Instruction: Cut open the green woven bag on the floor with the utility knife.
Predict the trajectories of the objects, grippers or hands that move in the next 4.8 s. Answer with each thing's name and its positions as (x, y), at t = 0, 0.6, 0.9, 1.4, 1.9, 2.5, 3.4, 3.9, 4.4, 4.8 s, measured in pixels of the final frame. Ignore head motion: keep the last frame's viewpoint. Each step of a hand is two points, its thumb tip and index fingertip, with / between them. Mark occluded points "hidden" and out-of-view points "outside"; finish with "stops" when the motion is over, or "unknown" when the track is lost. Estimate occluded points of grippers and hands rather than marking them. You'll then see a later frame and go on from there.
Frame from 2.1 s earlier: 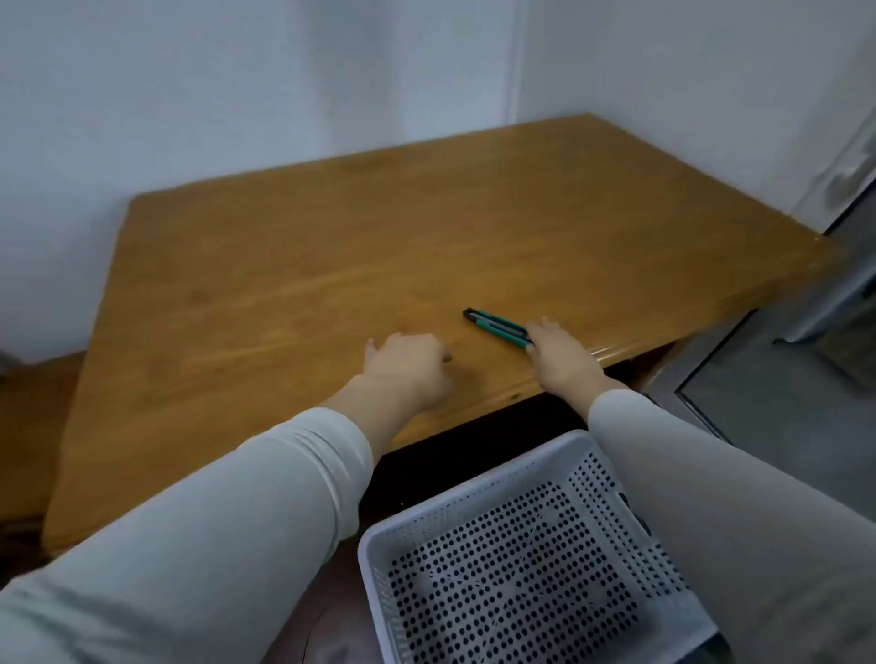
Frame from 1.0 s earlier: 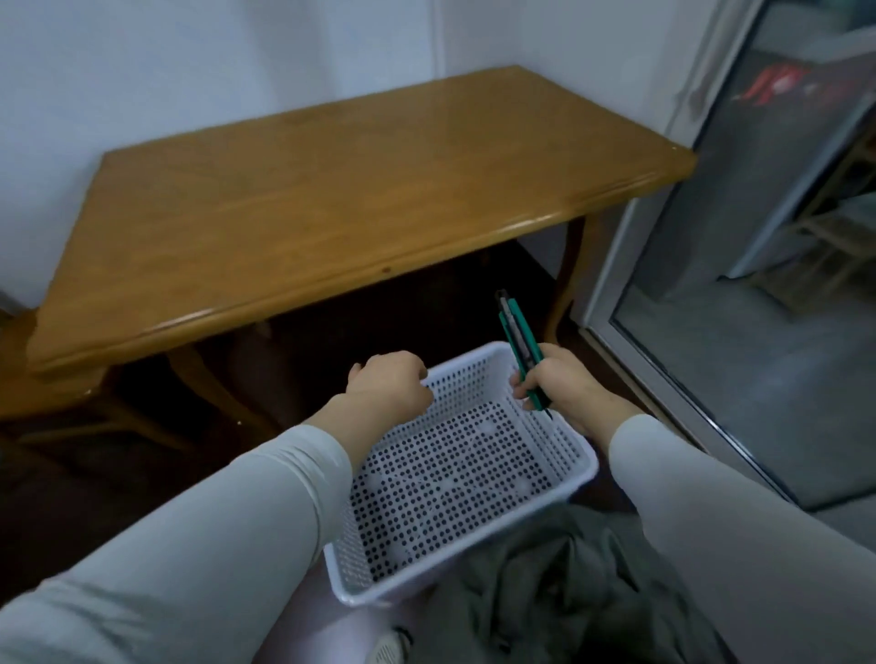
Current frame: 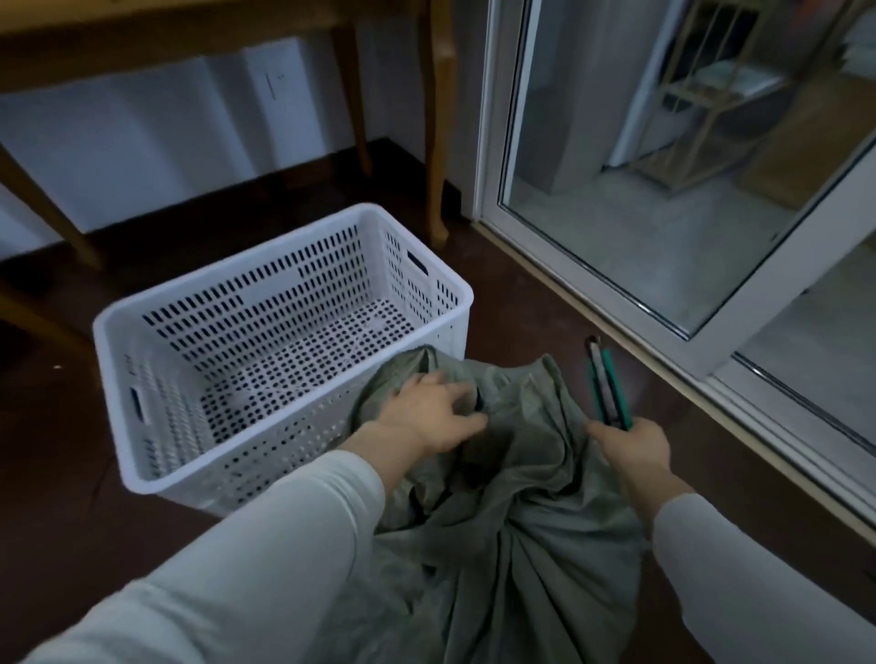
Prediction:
green utility knife: (609, 397) (541, 446) (516, 434) (498, 452) (513, 443) (501, 454) (517, 456) stops
green woven bag: (500, 520) (485, 555) (470, 563) (470, 585) (465, 557) (476, 561) (473, 549) stops
left hand: (485, 417)/(471, 381) (457, 487)/(486, 400) (399, 504)/(417, 468) (483, 517)/(462, 419) (436, 481)/(429, 469) (465, 489)/(461, 437) (466, 489)/(461, 453) (477, 479)/(472, 470) (478, 480)/(475, 474) (475, 484)/(471, 464)
right hand: (583, 429)/(598, 438) (508, 441)/(504, 439) (492, 460)/(500, 444) (469, 450)/(459, 458) (482, 454)/(486, 445) (466, 507)/(492, 478) (482, 509)/(496, 473) (497, 463)/(500, 468) (517, 461)/(506, 460) (519, 467)/(508, 456)

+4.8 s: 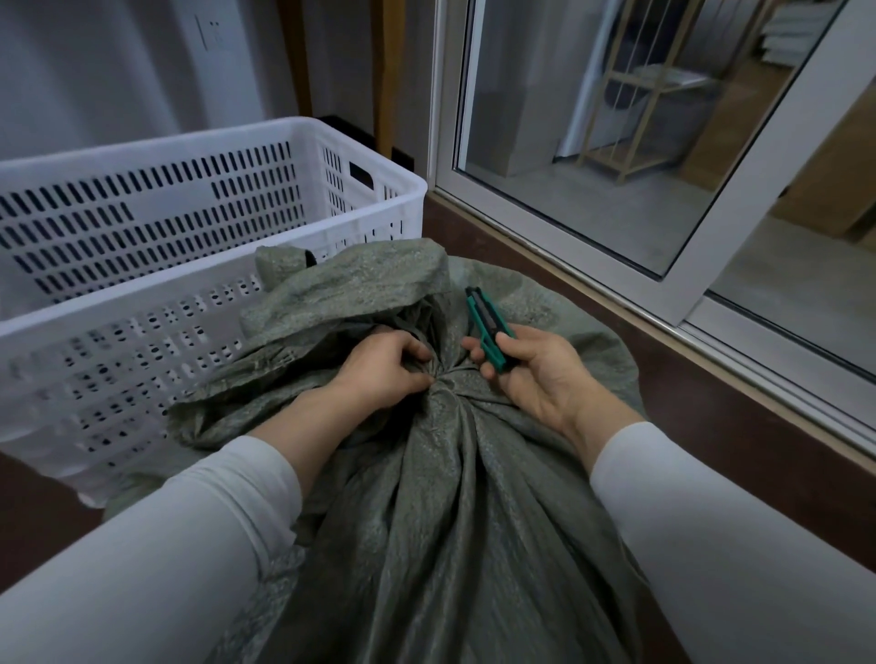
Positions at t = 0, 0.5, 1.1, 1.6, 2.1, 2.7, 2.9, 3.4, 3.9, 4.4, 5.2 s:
green utility knife: (490, 330) (503, 325) (478, 335) (487, 379) (485, 412) (470, 403) (469, 402) (449, 399) (464, 446) (496, 400) (485, 357)
green woven bag: (438, 452) (438, 455) (424, 471) (423, 477) (420, 481) (418, 485) (417, 490) (415, 489) (413, 498) (418, 489) (425, 482)
left hand: (432, 379)/(426, 358) (444, 339)/(464, 273) (394, 381)/(315, 350) (418, 396)/(408, 383) (425, 413)/(415, 391) (429, 413)/(399, 357) (416, 417)/(416, 350) (410, 406)/(409, 378) (395, 403)/(409, 390) (397, 406)/(401, 370) (358, 335)/(390, 289)
right hand: (492, 343)/(476, 328) (500, 314)/(489, 325) (473, 359)/(476, 338) (478, 370)/(471, 376) (487, 421)/(487, 422) (476, 398)/(491, 426) (474, 400)/(489, 422) (462, 401)/(483, 426) (469, 450)/(484, 451) (475, 385)/(510, 411) (467, 404)/(474, 384)

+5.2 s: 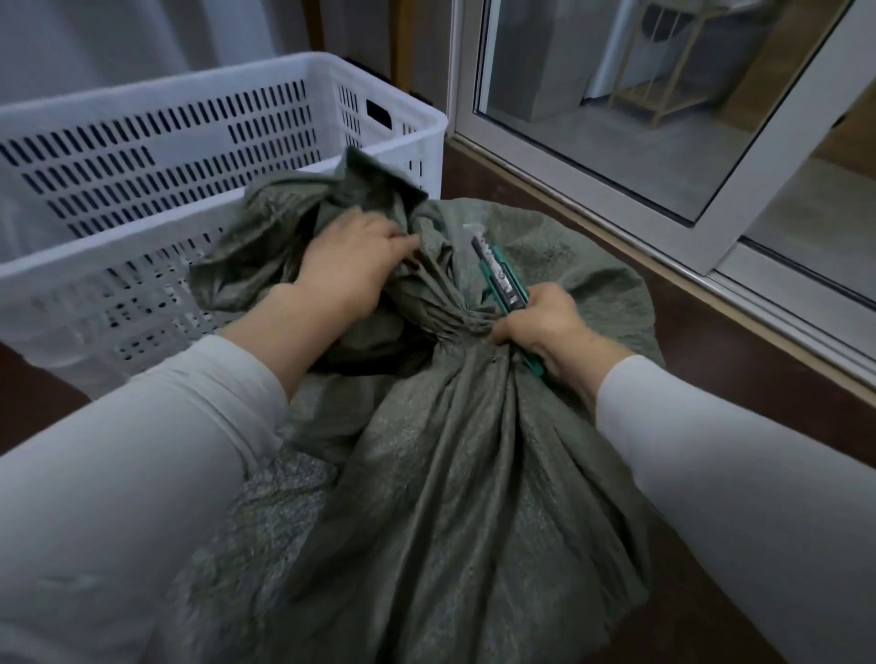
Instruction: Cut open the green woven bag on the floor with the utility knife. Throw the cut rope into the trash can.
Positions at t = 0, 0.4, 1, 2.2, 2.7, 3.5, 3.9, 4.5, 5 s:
green utility knife: (506, 290) (465, 269) (484, 272) (527, 290) (536, 288) (827, 134) outside outside outside
green woven bag: (445, 418) (450, 418) (460, 416) (471, 415) (472, 415) (521, 365) stops
thin black rope tie: hidden hidden hidden hidden (481, 326) (679, 146) outside outside hidden
left hand: (381, 265)/(411, 220) (403, 234)/(397, 217) (413, 301)/(449, 249) (441, 340)/(447, 334) (466, 320)/(444, 326) (690, 120)/(695, 140) outside outside outside
right hand: (487, 335)/(494, 318) (420, 312)/(458, 304) (450, 321)/(484, 306) (484, 329)/(514, 311) (492, 326)/(516, 305) (732, 132)/(740, 126) outside outside outside

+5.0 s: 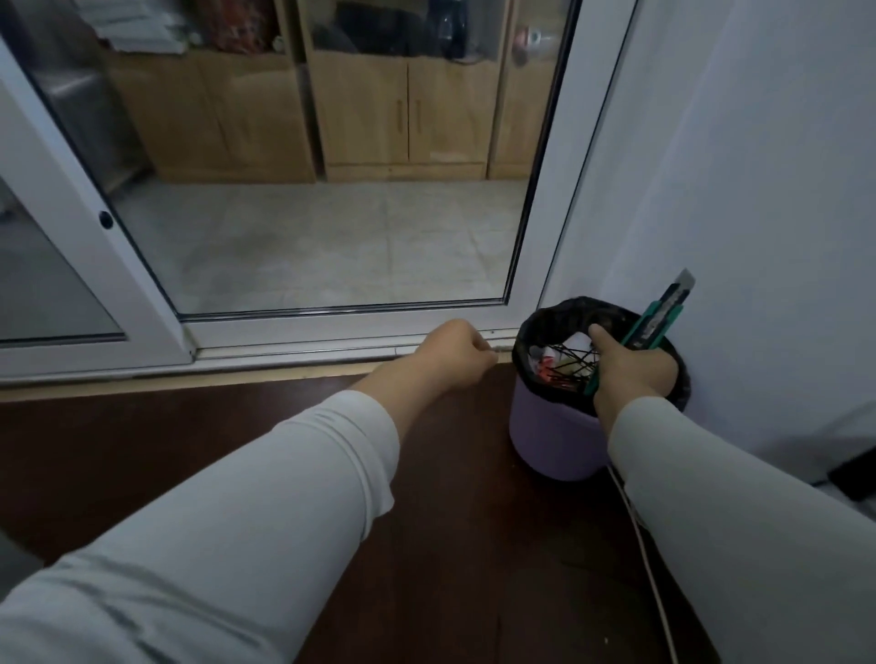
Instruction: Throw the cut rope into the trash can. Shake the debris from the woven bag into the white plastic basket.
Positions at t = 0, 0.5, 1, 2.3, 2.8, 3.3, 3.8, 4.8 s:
green utility knife: (649, 330) (405, 376) (400, 487) hidden hidden hidden hidden hidden
green woven bag: (14, 564) (14, 564) (14, 564) outside outside outside outside outside
left hand: (489, 351)/(488, 367) (345, 396)/(344, 407) (341, 471)/(337, 483) outside outside outside unknown
right hand: (590, 321)/(610, 341) (397, 365)/(391, 371) (387, 488)/(383, 485) outside outside outside outside unknown

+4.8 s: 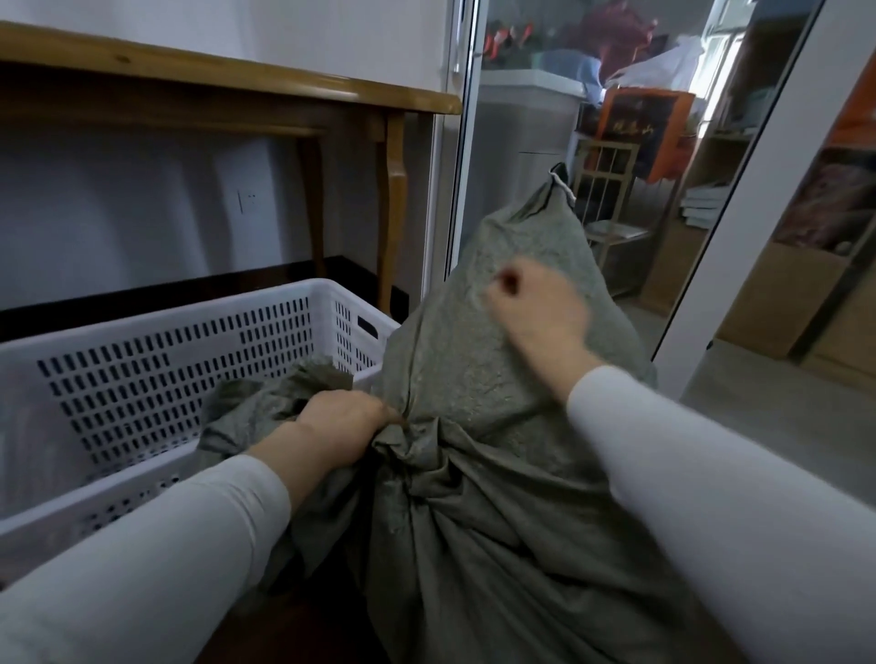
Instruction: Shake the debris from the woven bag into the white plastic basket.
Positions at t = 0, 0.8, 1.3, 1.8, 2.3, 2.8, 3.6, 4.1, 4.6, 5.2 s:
green woven bag: (506, 445) (519, 385) (475, 459) (464, 495) (480, 444) (521, 337) outside (342, 10) (324, 92) (230, 37)
left hand: (386, 427)/(413, 421) (365, 414)/(369, 325) (349, 470)/(343, 451) (340, 551)/(317, 458) (375, 477)/(351, 472) (381, 360)/(370, 366) outside (235, 63)/(234, 101) (187, 168)/(181, 177) (152, 49)/(164, 54)
right hand: (491, 282)/(496, 281) (663, 194)/(668, 200) (435, 365)/(458, 339) (493, 397)/(480, 317) (506, 349)/(509, 340) (594, 226)/(574, 226) outside outside (361, 19)/(351, 24) (255, 8)/(233, 18)

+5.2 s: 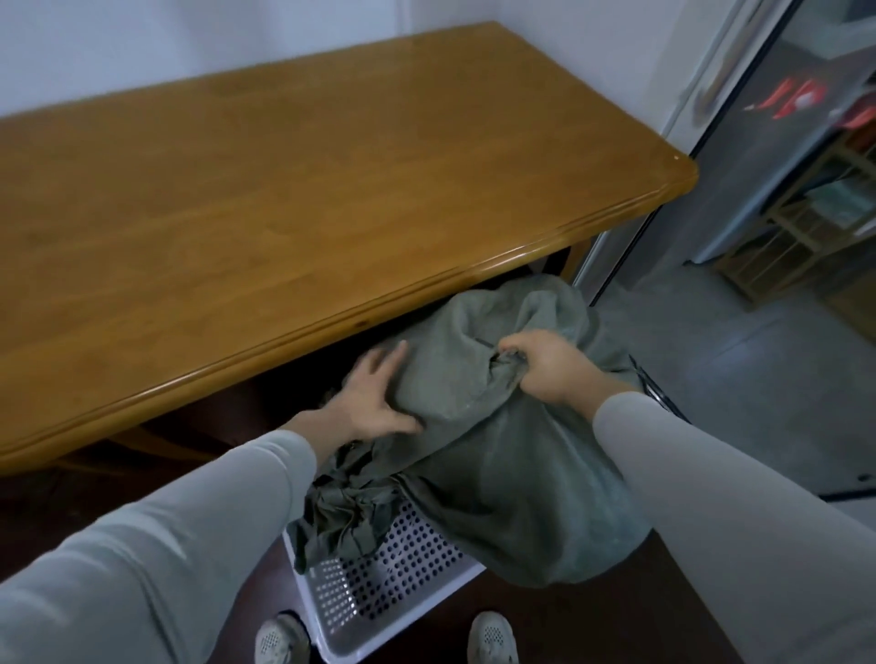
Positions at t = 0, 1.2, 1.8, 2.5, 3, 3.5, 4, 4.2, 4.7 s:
green woven bag: (500, 438) (446, 459) (446, 457) (394, 452) (397, 446) (409, 443) (401, 459) (391, 482) (446, 414)
left hand: (421, 423)/(405, 344) (408, 437)/(399, 422) (380, 413)/(345, 417) (317, 375)/(314, 374) (313, 328)/(322, 338) (342, 352)/(342, 354) (340, 435)/(355, 448) (361, 384)/(343, 375) (388, 359)/(391, 359)
right hand: (518, 374)/(490, 364) (417, 309)/(420, 288) (490, 446)/(511, 410) (532, 341)/(519, 334) (565, 289)/(536, 296) (579, 322)/(587, 311) (418, 438)/(390, 359) (456, 412)/(455, 422) (536, 283)/(516, 280)

